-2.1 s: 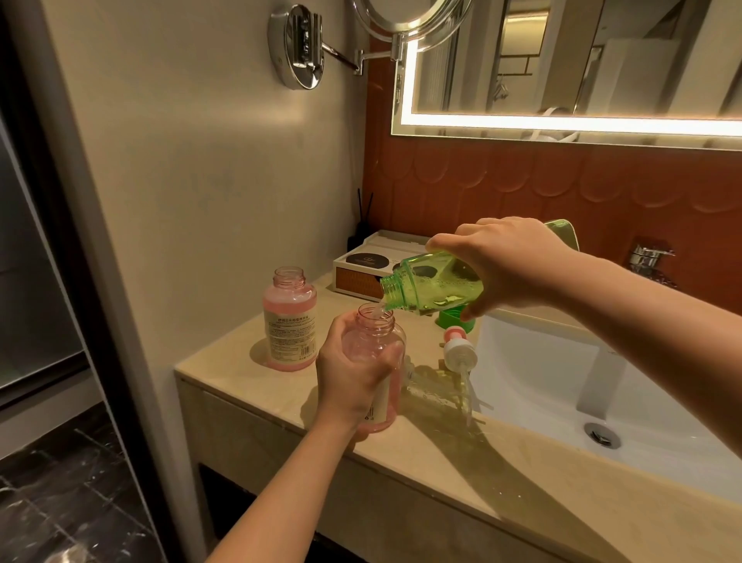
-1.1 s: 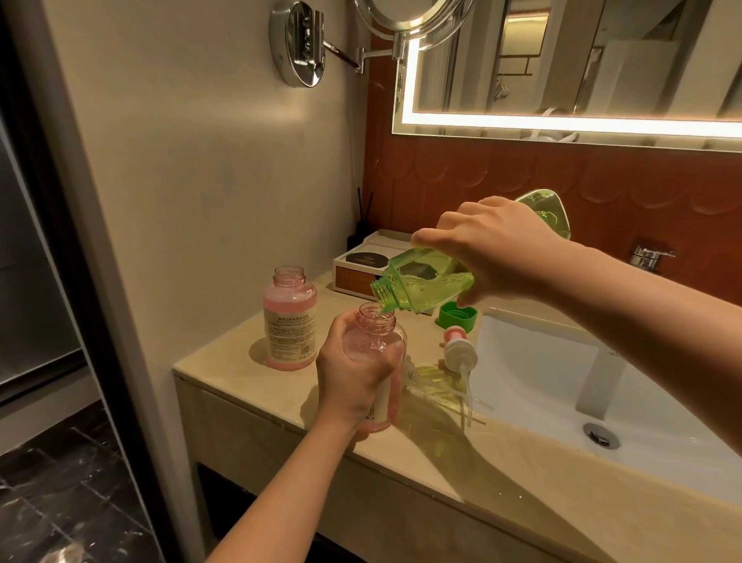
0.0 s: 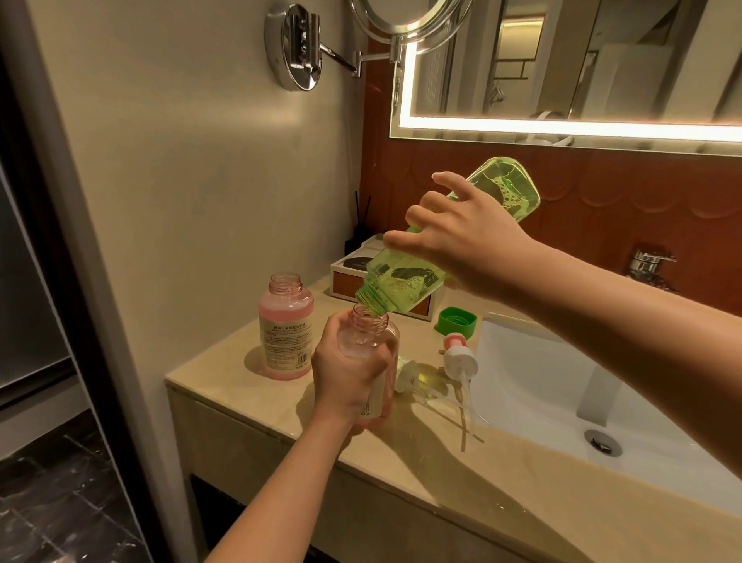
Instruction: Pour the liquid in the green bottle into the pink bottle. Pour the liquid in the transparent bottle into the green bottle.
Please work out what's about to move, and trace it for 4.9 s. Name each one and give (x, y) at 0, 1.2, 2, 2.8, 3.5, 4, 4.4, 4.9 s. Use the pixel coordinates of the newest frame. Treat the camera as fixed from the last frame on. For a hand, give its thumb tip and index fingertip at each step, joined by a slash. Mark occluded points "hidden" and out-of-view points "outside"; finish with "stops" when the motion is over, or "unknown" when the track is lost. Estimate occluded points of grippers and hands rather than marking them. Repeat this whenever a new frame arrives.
tall green bottle: (449, 238) (443, 269) (416, 294) (413, 298) (413, 298) (413, 298) hidden hidden
pink labeled bottle: (368, 369) (361, 351) (360, 345) (364, 349) (364, 349) hidden hidden hidden
left hand: (395, 348)/(373, 317) (391, 323)/(362, 299) (387, 320)/(359, 294) (398, 279)/(392, 263) (701, 390)/(684, 386) outside outside outside
right hand: (430, 268)/(380, 226) (423, 300)/(399, 232) (387, 285)/(418, 261) (456, 272)/(473, 251) outside outside outside outside

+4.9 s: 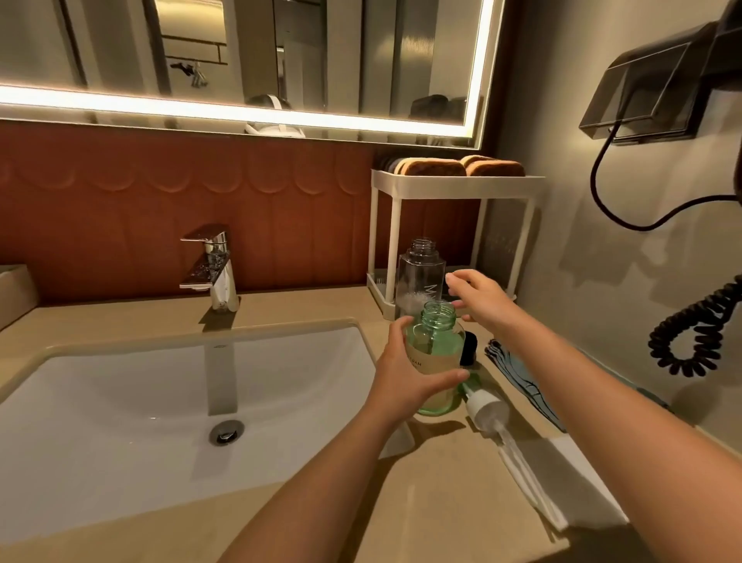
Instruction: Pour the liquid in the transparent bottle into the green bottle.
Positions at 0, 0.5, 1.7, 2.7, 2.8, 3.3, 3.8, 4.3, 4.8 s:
green labeled dispenser bottle: (434, 360) (413, 375) (391, 380) (451, 416) (451, 417) (448, 414) stops
tall transparent bottle: (420, 293) (419, 296) (437, 285) (537, 348) (539, 349) (547, 353) (549, 345) (552, 338) (552, 333)
left hand: (473, 373)/(419, 315) (444, 381)/(413, 331) (427, 378)/(392, 329) (505, 418)/(440, 340) (511, 405)/(449, 342) (492, 391)/(450, 351) (500, 393)/(446, 348) stops
right hand: (445, 271)/(447, 271) (402, 290)/(425, 268) (408, 274)/(431, 250) (498, 378)/(498, 310) (501, 383)/(499, 310) (511, 393)/(495, 310) (515, 383)/(494, 299) (518, 375)/(492, 291) (523, 368)/(492, 286)

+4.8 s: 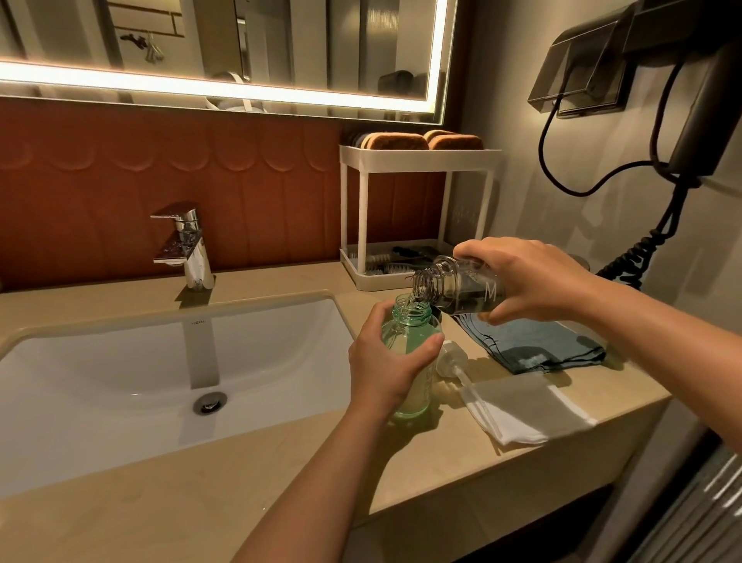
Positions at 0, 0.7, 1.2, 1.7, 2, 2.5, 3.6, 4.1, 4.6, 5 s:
tall transparent bottle: (499, 284) (506, 279) (507, 276) (508, 274) (509, 273) (510, 266) (511, 259) (508, 255) (508, 248) (505, 241)
right hand: (474, 315)/(447, 246) (480, 313)/(452, 245) (482, 309)/(453, 241) (482, 310)/(451, 242) (478, 314)/(451, 241) (482, 308)/(452, 240) (487, 300)/(452, 235) (483, 297)/(449, 232) (485, 292)/(447, 228) (483, 288)/(440, 224)

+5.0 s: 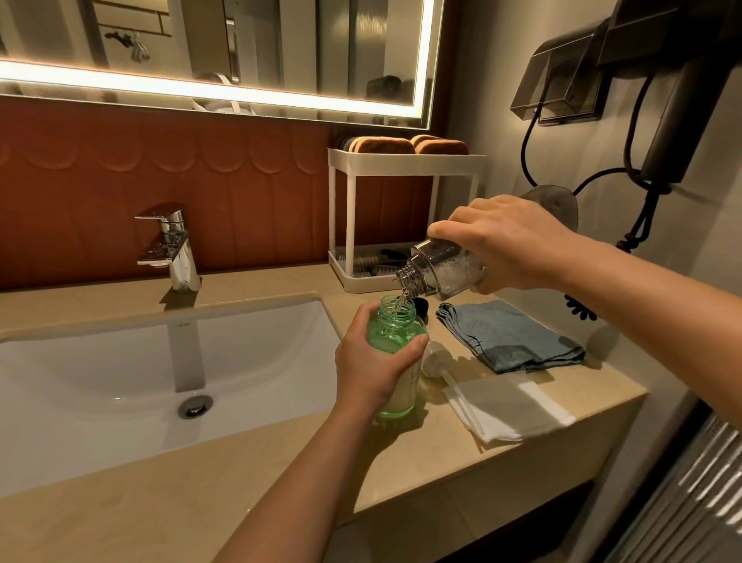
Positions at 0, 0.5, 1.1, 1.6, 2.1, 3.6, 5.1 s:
green labeled dispenser bottle: (395, 358) (395, 358) (395, 358) (395, 358) (394, 358) (380, 317) (365, 290)
tall transparent bottle: (487, 244) (481, 234) (470, 225) (468, 223) (476, 234) (453, 295) (417, 325)
left hand: (432, 338)/(391, 304) (430, 338)/(391, 305) (434, 336)/(393, 304) (428, 337)/(390, 303) (428, 337)/(390, 302) (416, 302)/(373, 280) (426, 313)/(412, 288)
right hand: (466, 289)/(424, 226) (462, 281)/(413, 224) (455, 262)/(402, 228) (455, 260)/(402, 228) (463, 277)/(409, 230) (423, 276)/(447, 244) (419, 296)/(414, 282)

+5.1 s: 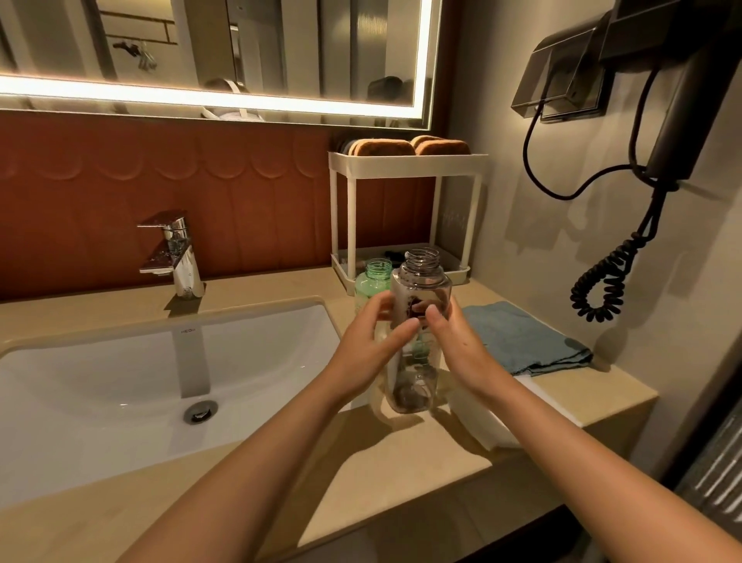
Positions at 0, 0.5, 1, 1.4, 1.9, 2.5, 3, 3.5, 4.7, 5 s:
tall transparent bottle: (416, 331) (393, 337) stops
black bottle cap: (421, 314) (421, 314) (436, 291) (448, 273) (416, 232) (391, 248) (391, 260) (392, 261) (391, 264) (396, 267)
left hand: (425, 319)/(411, 292) (418, 330)/(392, 288) (419, 335)/(395, 292) (417, 332)/(393, 295) (417, 334)/(395, 302) (415, 336)/(390, 301) (417, 334)/(391, 303) (414, 340)/(390, 304) (419, 337)/(391, 307) (422, 340)/(395, 310)
right hand: (418, 301)/(413, 287) (417, 307)/(428, 285) (401, 314)/(412, 293) (437, 279)/(448, 251) (404, 241)/(399, 206) (368, 253)/(354, 224) (348, 236)/(377, 249) (351, 231)/(360, 234) (376, 262)/(364, 237) (352, 263)/(400, 241)

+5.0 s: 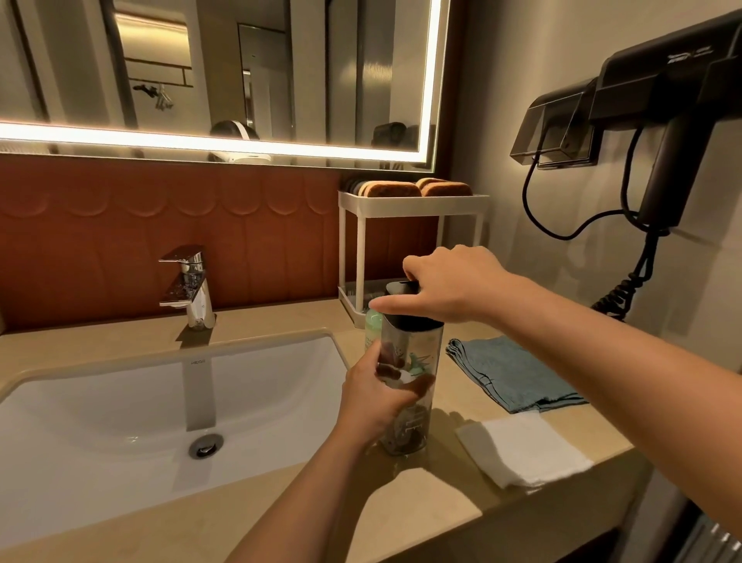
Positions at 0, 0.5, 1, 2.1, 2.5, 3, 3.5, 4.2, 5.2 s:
green labeled dispenser bottle: (373, 331) (373, 331) (373, 331) (390, 341) (388, 340) (387, 347) (387, 362) stops
tall transparent bottle: (408, 374) (408, 375) (414, 375) (429, 303) stops
black bottle cap: (412, 306) (411, 305) (419, 304) (429, 254) (426, 255) (432, 257) (432, 257) (432, 257) hidden
green and white pump head: hidden hidden hidden (404, 385) (404, 385) (404, 385) (404, 385) (455, 339) (414, 260)
left hand: (434, 376)/(406, 345) (426, 379)/(403, 346) (431, 380)/(412, 350) (416, 323)/(375, 293) (412, 324)/(375, 294) (422, 329)/(382, 309) (424, 342)/(386, 318) (420, 350)/(383, 319) (418, 349)/(380, 314)
right hand: (369, 302)/(412, 281) (392, 319)/(386, 291) (394, 324)/(398, 291) (409, 260)/(430, 237) (407, 262)/(429, 236) (428, 250)/(449, 222) (420, 359)/(445, 342) (440, 316)/(451, 332) (411, 250)/(415, 245)

